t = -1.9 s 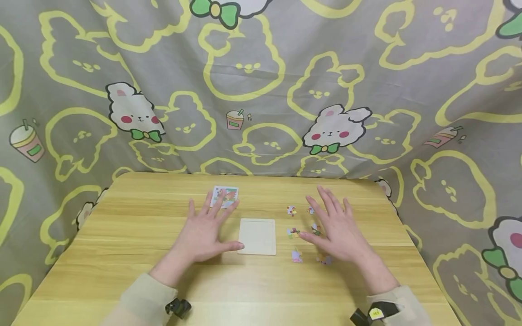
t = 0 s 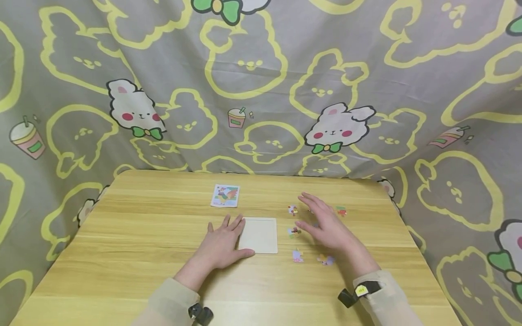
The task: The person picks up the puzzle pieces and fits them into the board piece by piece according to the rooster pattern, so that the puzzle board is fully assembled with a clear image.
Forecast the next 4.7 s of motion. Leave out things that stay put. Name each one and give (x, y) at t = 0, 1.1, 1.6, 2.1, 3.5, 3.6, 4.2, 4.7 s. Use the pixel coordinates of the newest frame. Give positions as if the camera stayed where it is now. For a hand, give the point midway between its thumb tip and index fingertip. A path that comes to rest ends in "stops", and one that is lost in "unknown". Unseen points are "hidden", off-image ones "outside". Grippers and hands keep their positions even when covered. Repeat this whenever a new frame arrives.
white puzzle piece with purple and yellow marks: (293, 210) (292, 210) (291, 211) (291, 212) (290, 215) (290, 215) (285, 212) (277, 215)
right hand: (298, 210) (293, 211) (292, 213) (290, 213) (291, 216) (291, 215) (286, 216) (278, 216)

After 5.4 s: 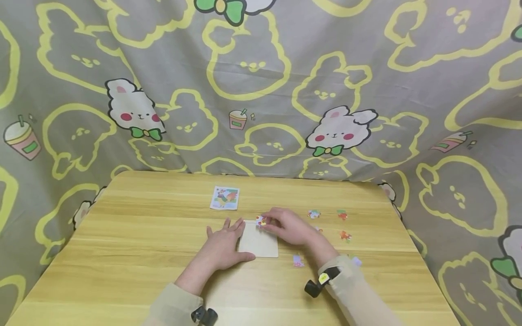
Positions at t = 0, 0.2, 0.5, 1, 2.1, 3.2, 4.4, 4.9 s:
white puzzle piece with purple and yellow marks: (261, 221) (257, 223) (253, 225) stops
right hand: (261, 224) (258, 223) (254, 225) (250, 229) (251, 227) (300, 217) (313, 216) (312, 216)

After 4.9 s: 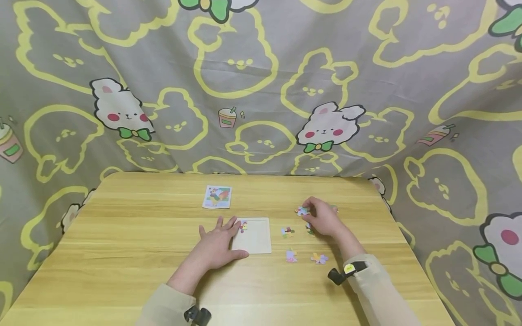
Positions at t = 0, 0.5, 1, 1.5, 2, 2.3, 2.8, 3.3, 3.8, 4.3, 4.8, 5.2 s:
light blue puzzle piece: (303, 212) (301, 212) (297, 209) (291, 209) (280, 213) (272, 216) (261, 220) (254, 223) stops
right hand: (303, 212) (302, 212) (298, 210) (292, 211) (280, 215) (272, 218) (261, 222) (254, 225) stops

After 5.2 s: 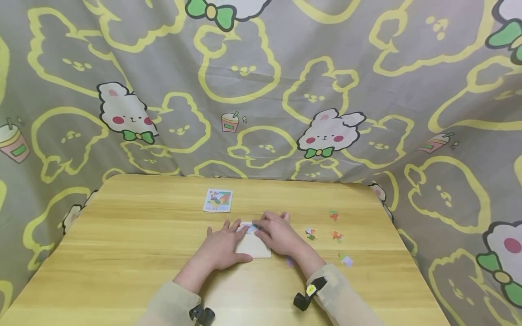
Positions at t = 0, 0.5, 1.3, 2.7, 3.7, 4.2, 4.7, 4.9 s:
red and green puzzle piece: (334, 216) (334, 216) hidden (335, 216) (336, 213) (332, 209) (321, 213) (315, 216)
right hand: (253, 229) (257, 229) (301, 223) (335, 216) (334, 212) (331, 211) (321, 214) (316, 216)

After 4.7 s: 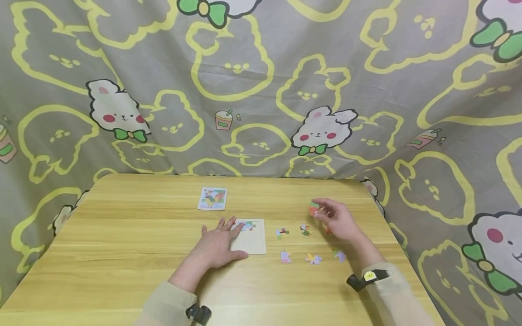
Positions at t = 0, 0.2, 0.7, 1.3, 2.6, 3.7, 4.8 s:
red and green puzzle piece: (315, 209) (309, 212) (299, 216) (284, 217) (264, 222) (257, 224) (256, 226)
right hand: (315, 210) (310, 212) (300, 217) (284, 219) (264, 222) (256, 226) (256, 226)

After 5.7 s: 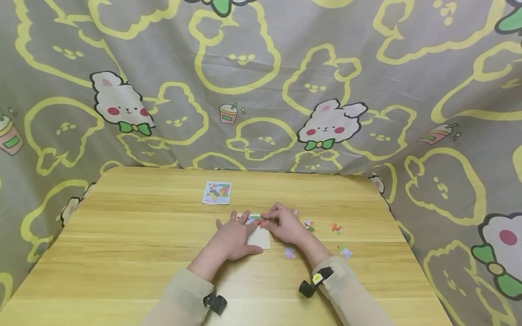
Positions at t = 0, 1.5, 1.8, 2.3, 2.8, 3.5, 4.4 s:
left hand: (262, 235) (262, 236) (259, 236) (243, 235) stops
right hand: (262, 221) (262, 221) (262, 221) (262, 220) (266, 221) (286, 229) (286, 233)

